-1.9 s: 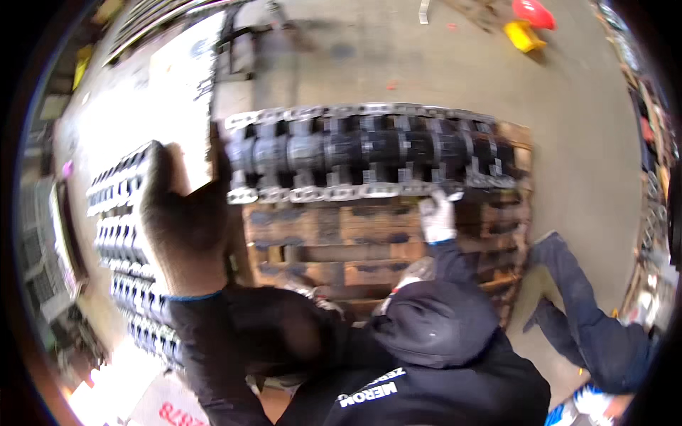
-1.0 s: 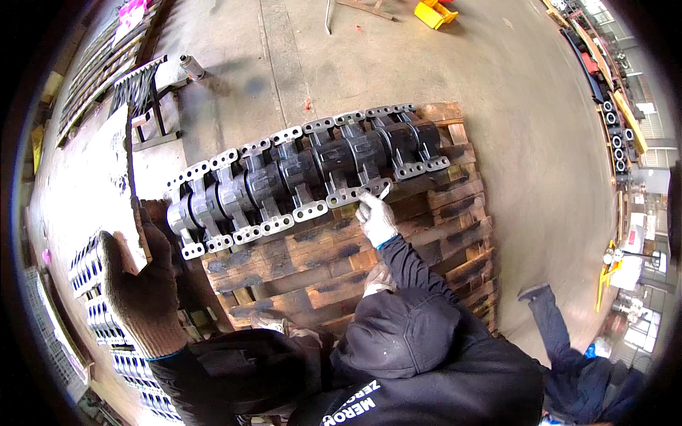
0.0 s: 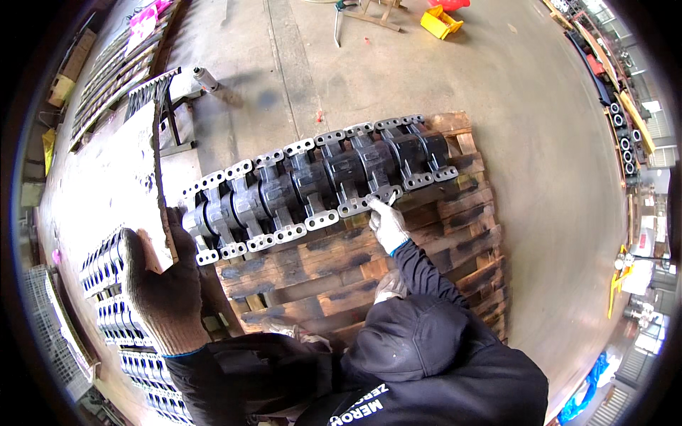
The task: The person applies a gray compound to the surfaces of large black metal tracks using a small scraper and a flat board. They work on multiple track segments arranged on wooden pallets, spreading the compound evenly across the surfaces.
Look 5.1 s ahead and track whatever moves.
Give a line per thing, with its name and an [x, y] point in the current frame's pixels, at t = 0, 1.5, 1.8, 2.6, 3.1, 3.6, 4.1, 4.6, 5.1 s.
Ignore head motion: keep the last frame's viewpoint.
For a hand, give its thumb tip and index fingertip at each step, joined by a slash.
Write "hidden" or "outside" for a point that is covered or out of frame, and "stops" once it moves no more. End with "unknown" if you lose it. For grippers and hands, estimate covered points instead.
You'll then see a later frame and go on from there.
flat board with gray compound: [130, 183] [189, 293] [236, 295] [250, 295] [248, 296] [237, 304] stops
small metal scraper: [391, 199] [322, 197] [250, 273] [228, 285] [219, 287] hidden hidden hidden hidden
left hand: [171, 236]/[146, 220] [191, 320]/[196, 302] [240, 313]/[243, 302] [262, 321]/[244, 315] [259, 326]/[239, 317] [183, 263]/[181, 237] [433, 207]/[426, 213] [436, 182]/[431, 182] [436, 182]/[432, 181]
right hand: [369, 198]/[380, 208] [334, 227]/[320, 220] [259, 272]/[265, 274] [229, 278]/[229, 274] [234, 286]/[222, 274] [401, 91]/[399, 78] [397, 104]/[399, 102] [389, 127]/[391, 121] [387, 119]/[395, 116]

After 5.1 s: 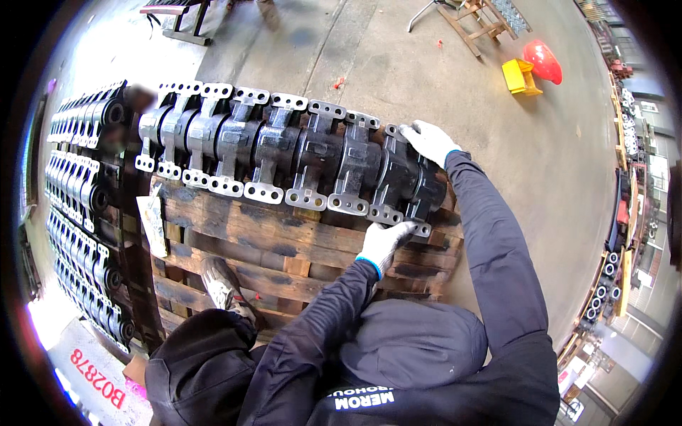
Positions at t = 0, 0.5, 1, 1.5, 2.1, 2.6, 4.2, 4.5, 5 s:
left hand: [409, 224]/[406, 219] [407, 224]/[405, 221] [409, 231]/[403, 224] [406, 229]/[404, 225] [394, 219]/[396, 218] [407, 225]/[406, 220] [413, 223]/[411, 221] [381, 221]/[373, 211] [342, 207]/[334, 202]
right hand: [403, 129]/[415, 131] [404, 125]/[410, 135] [406, 128]/[413, 142] [405, 124]/[414, 138] [409, 123]/[418, 140] [405, 117]/[413, 140] [408, 118]/[416, 137] [396, 111]/[400, 119] [357, 109]/[370, 116]

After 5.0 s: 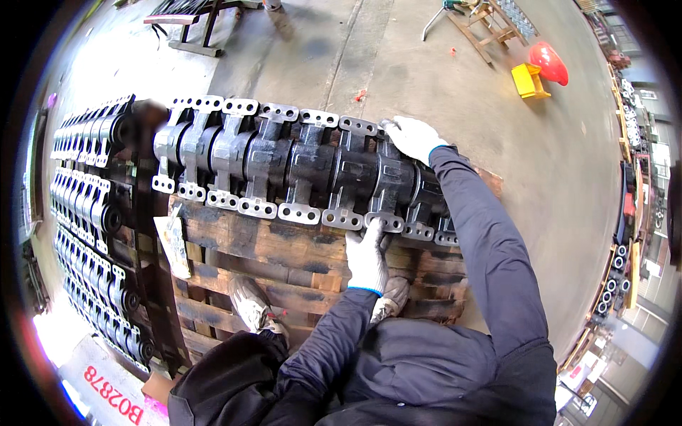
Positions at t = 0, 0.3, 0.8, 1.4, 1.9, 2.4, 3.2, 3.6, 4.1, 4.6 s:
black metal track roller: [426, 192] [426, 192] [426, 192] [426, 192] [426, 192] [426, 192] [426, 192] [426, 191] [423, 192] [414, 184]
left hand: [376, 223]/[366, 217] [374, 227]/[363, 218] [369, 222]/[363, 216] [358, 222]/[357, 221] [360, 216]/[361, 214] [357, 219]/[356, 218] [365, 219]/[358, 217] [403, 224]/[403, 224] [399, 222]/[401, 222] [437, 237]/[434, 235]
right hand: [384, 123]/[395, 128] [384, 119]/[393, 134] [389, 115]/[399, 132] [389, 117]/[399, 135] [405, 122]/[406, 126] [392, 119]/[398, 137] [422, 133]/[426, 139] [420, 140]/[427, 141] [423, 139]/[427, 140] [442, 143]/[444, 151]

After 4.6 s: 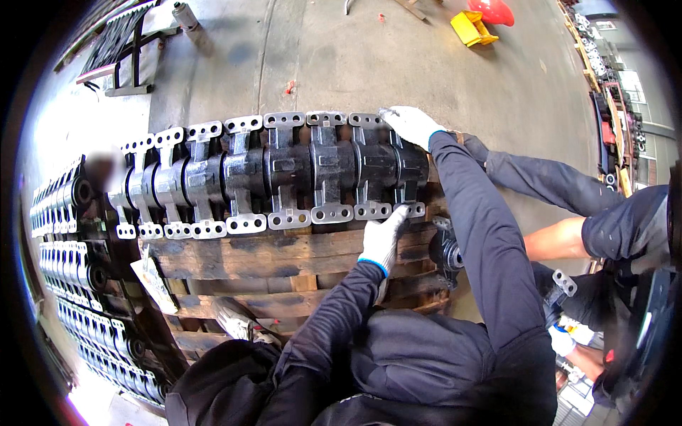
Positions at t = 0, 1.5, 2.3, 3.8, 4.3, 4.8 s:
flat board with gray compound: [153, 284] [153, 284] [153, 284] [157, 286] [81, 314] [66, 266]
small metal scraper: hidden hidden [146, 261] [189, 285] [167, 268] [118, 218]
left hand: [401, 211]/[398, 209] [84, 228]/[95, 222] [151, 287]/[154, 282] [172, 311]/[166, 294] [100, 344]/[95, 329] [77, 309]/[82, 293]
right hand: [382, 113]/[389, 119] [84, 106]/[86, 97] [166, 273]/[158, 262] [202, 287]/[192, 276] [179, 268]/[169, 264] [134, 229]/[133, 214]

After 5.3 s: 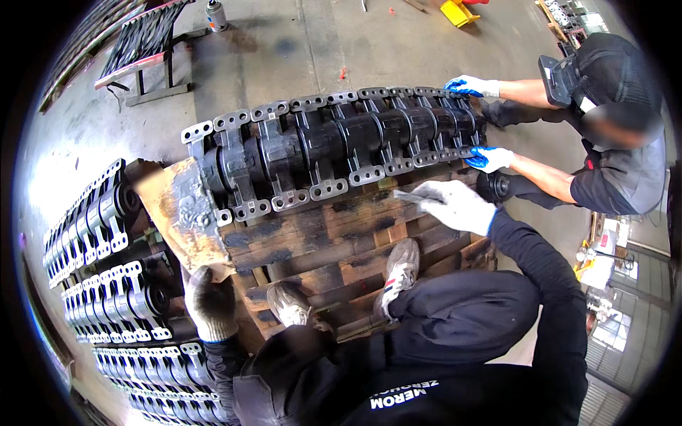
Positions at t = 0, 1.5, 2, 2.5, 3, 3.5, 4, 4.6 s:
flat board with gray compound: [185, 215] [211, 241] [214, 230] [219, 224] [221, 224] [222, 217] [227, 212] [230, 210]
small metal scraper: [413, 197] [266, 207] [254, 209] [242, 212] [247, 214] stops
left hand: [197, 275]/[194, 254] [245, 275]/[233, 251] [247, 261]/[236, 237] [251, 256]/[240, 233] [250, 258]/[240, 233] [239, 261]/[227, 240] [236, 259]/[221, 237] [235, 257]/[222, 235]
right hand: [423, 205]/[415, 195] [287, 218]/[280, 204] [278, 213]/[266, 204] [265, 215]/[251, 205] [271, 215]/[258, 207] [264, 226]/[260, 213] stops

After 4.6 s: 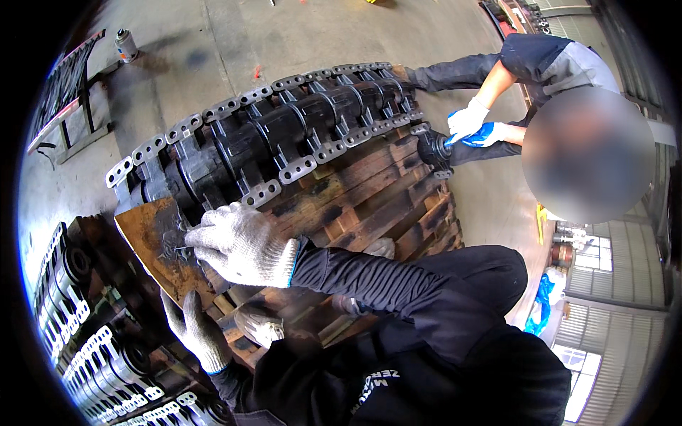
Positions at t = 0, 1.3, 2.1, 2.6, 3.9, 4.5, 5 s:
flat board with gray compound: [165, 247] [153, 293] [162, 323] [161, 318] stops
small metal scraper: [184, 248] [221, 200] [193, 213] [187, 212] [183, 208] [185, 207] [188, 205]
left hand: [188, 294]/[170, 275] [180, 333]/[163, 309] [190, 358]/[174, 334] [189, 354]/[172, 329] [191, 352]/[175, 329] stops
right hand: [202, 251]/[193, 239] [239, 207]/[230, 196] [211, 222]/[202, 207] [205, 224]/[189, 210] [203, 223]/[189, 210] [205, 225]/[191, 211] [209, 224]/[195, 210]

